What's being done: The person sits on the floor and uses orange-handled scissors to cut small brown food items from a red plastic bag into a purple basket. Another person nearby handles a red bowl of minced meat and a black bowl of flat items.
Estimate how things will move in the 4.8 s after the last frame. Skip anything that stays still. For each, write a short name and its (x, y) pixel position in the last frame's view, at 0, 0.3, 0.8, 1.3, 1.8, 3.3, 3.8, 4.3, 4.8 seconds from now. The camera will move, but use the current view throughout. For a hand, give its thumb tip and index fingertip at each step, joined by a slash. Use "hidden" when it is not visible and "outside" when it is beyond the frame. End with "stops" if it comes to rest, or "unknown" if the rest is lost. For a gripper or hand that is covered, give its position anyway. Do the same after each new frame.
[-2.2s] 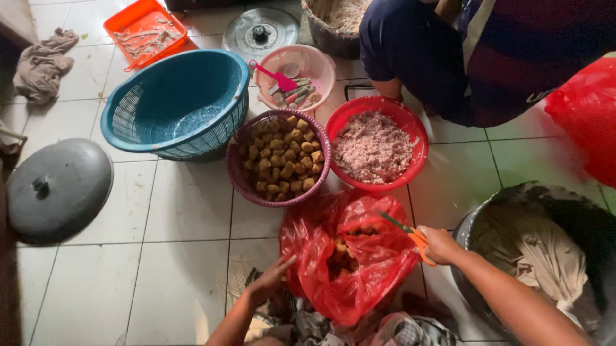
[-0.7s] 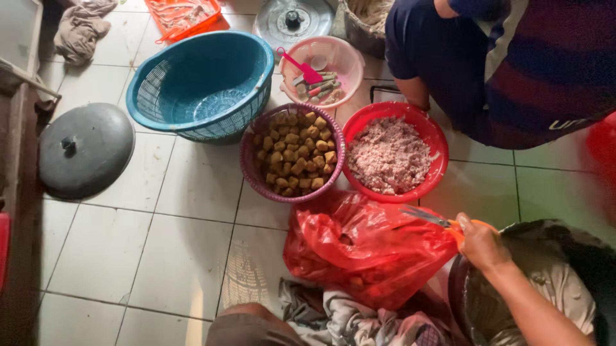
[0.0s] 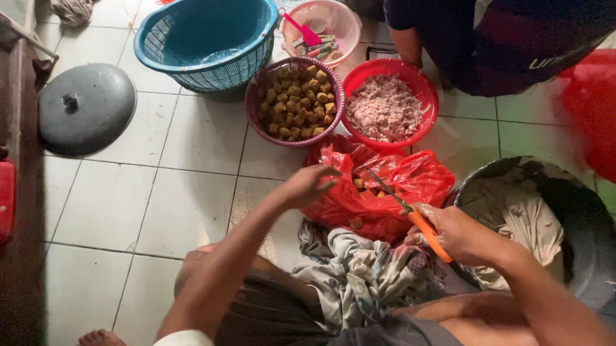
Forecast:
orange-handled scissors: (409, 210) (413, 204) (374, 210) (367, 189) (365, 227) (400, 217) (374, 219) (370, 248) (385, 273)
red plastic bag of fried tofu: (377, 190) (366, 182) (350, 202) (352, 186) (352, 194) (349, 209) stops
purple basket: (295, 102) (295, 102) (295, 102) (295, 102) (296, 88) (298, 129) stops
fried tofu piece: hidden hidden hidden hidden hidden hidden (343, 214) (341, 184) (374, 229)
left hand: (334, 185)/(338, 176) (337, 207)/(331, 208) (312, 256)/(302, 241) (325, 166)/(325, 160) (291, 144)/(270, 136) (339, 228)/(338, 215) (343, 216)/(349, 213) (336, 187)/(338, 179) (372, 235)/(370, 223)
right hand: (408, 236)/(408, 225) (409, 222)/(401, 207) (381, 216)/(381, 208) (357, 205)/(363, 195) (362, 241)/(365, 224) (395, 238)/(402, 219) (359, 232)/(367, 225) (380, 272)/(349, 250) (375, 295)/(359, 282)

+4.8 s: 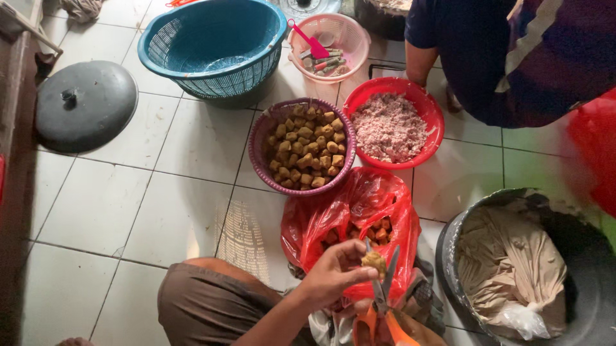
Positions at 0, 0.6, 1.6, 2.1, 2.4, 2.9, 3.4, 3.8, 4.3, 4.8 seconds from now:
orange-handled scissors: (381, 305) (380, 289) (380, 300) (386, 296) (394, 290) (389, 289) (361, 288) (361, 293) (360, 298) (369, 283)
fried tofu piece: hidden hidden (355, 220) (360, 245) hidden hidden hidden hidden hidden hidden
fried tofu piece: hidden hidden hidden hidden hidden (364, 227) (343, 215) (333, 215) (331, 222) (324, 199)
left hand: (371, 270)/(370, 256) (358, 210)/(361, 207) (345, 216)/(355, 206) (360, 240)/(363, 227) (350, 213)/(352, 210) (363, 248)/(364, 239) (336, 216)/(344, 211) (328, 216)/(335, 213) (329, 224)/(336, 219) (324, 203)/(327, 197)
right hand: (369, 330)/(353, 312) (377, 315)/(359, 303) (392, 316)/(351, 315) (400, 318)/(371, 309) (395, 320)/(373, 306) (391, 322)/(362, 300) (392, 315)/(344, 297) (387, 318)/(349, 310) (379, 321)/(352, 316) (370, 304)/(354, 305)

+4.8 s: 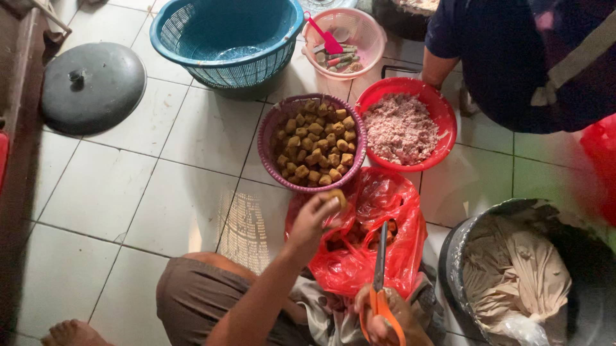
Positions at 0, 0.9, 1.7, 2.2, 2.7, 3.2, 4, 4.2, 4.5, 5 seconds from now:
orange-handled scissors: (377, 287) (397, 251) (411, 257) (363, 292) (373, 287) (382, 279) (370, 272) (372, 271) (378, 285) (368, 281)
fried tofu piece: hidden hidden hidden (351, 216) (368, 250) hidden hidden hidden hidden hidden
fried tofu piece: hidden hidden hidden hidden hidden hidden hidden (346, 221) (363, 206) (365, 228)
left hand: (336, 203)/(339, 197) (268, 209)/(257, 195) (362, 225)/(363, 216) (338, 212)/(349, 208) (370, 252)/(371, 250) (340, 202)/(337, 194) (340, 238)/(336, 225) (345, 219)/(344, 216) (353, 200)/(364, 205) (359, 223)/(366, 229)
right hand: (379, 308)/(360, 308) (385, 261)/(398, 253) (389, 265)/(399, 250) (382, 330)/(340, 305) (377, 323)/(355, 304) (383, 314)/(356, 294) (370, 304)/(346, 286) (380, 297)/(344, 276) (398, 325)/(348, 300) (381, 304)/(352, 296)

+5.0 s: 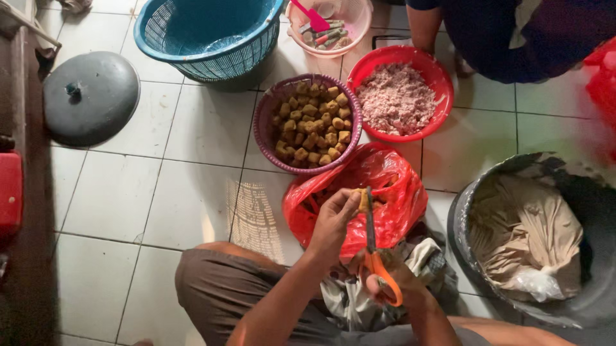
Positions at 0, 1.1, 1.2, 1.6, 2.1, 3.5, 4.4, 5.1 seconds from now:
orange-handled scissors: (372, 251) (395, 247) (390, 247) (382, 260) (390, 259) (387, 256) (390, 255) (399, 254)
fried tofu piece: hidden hidden hidden (362, 183) (378, 225) hidden hidden hidden
fried tofu piece: hidden hidden hidden hidden hidden (354, 200) (308, 125) hidden
left hand: (356, 195)/(364, 200) (327, 211)/(323, 198) (336, 207)/(332, 194) (357, 186)/(359, 170) (378, 232)/(382, 205) (356, 202)/(353, 188) (311, 125)/(292, 116) (341, 209)/(335, 196)
right hand: (385, 270)/(359, 267) (395, 278)/(375, 265) (391, 274)/(368, 261) (409, 294)/(353, 275) (398, 271)/(372, 280) (400, 290)/(367, 274) (387, 287)/(375, 277) (401, 282)/(384, 274)

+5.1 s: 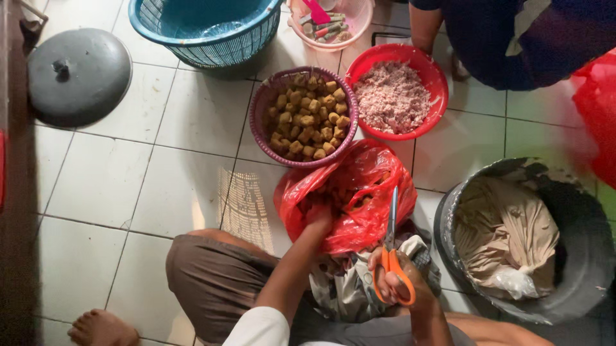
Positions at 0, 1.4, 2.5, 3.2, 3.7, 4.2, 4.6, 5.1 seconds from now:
orange-handled scissors: (389, 247) (372, 251) (368, 259) (379, 249) (384, 248) (374, 261) (378, 270) (381, 250)
fried tofu piece: hidden (338, 166) (358, 214) hidden hidden hidden hidden hidden
fried tofu piece: hidden hidden hidden hidden (336, 194) (354, 191) (363, 208) (333, 159)
left hand: (333, 202)/(328, 189) (325, 163)/(331, 155) (355, 219)/(359, 216) (343, 200)/(334, 184) (340, 193)/(333, 184) (349, 194)/(357, 177) (359, 215)/(367, 198) (330, 160)/(334, 155)
right hand: (390, 274)/(373, 266) (368, 279)/(360, 273) (376, 269)/(356, 279) (371, 278)/(364, 270) (378, 276)/(370, 270) (398, 298)/(350, 279) (400, 286)/(358, 293) (383, 281)/(366, 271)

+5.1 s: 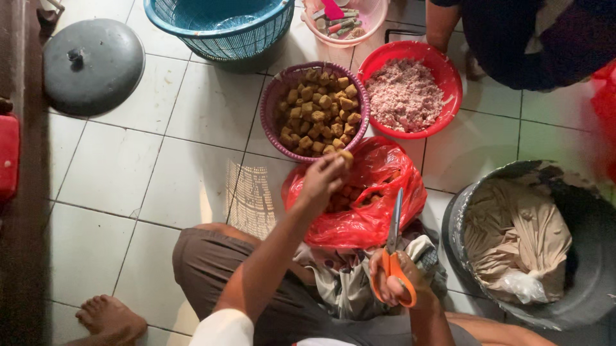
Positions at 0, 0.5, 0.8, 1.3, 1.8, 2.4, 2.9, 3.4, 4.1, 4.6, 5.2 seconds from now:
orange-handled scissors: (391, 250) (389, 246) (388, 247) (386, 252) (384, 262) (396, 251) (368, 257) (384, 258) (395, 250) (393, 251) (389, 268)
fried tofu piece: hidden hidden hidden hidden (371, 185) (342, 150) hidden hidden hidden hidden hidden
fried tofu piece: hidden hidden hidden hidden (353, 206) (344, 170) (347, 183) (366, 216) hidden hidden hidden
left hand: (341, 158)/(345, 153) (347, 207)/(345, 200) (337, 211)/(335, 204) (337, 203)/(336, 194) (366, 189)/(373, 191) (344, 161)/(350, 153) (336, 181)/(349, 180) (367, 212)/(371, 215) (353, 208)/(345, 185) (349, 211)/(344, 199) (373, 201)/(375, 176)
right hand: (392, 281)/(374, 270) (393, 273)/(376, 269) (389, 271)/(373, 268) (389, 269)/(372, 272) (411, 298)/(357, 280) (396, 271)/(377, 269) (389, 290)/(349, 278) (393, 274)/(369, 281) (394, 277)/(382, 272) (389, 281)/(378, 274) (419, 309)/(366, 291)

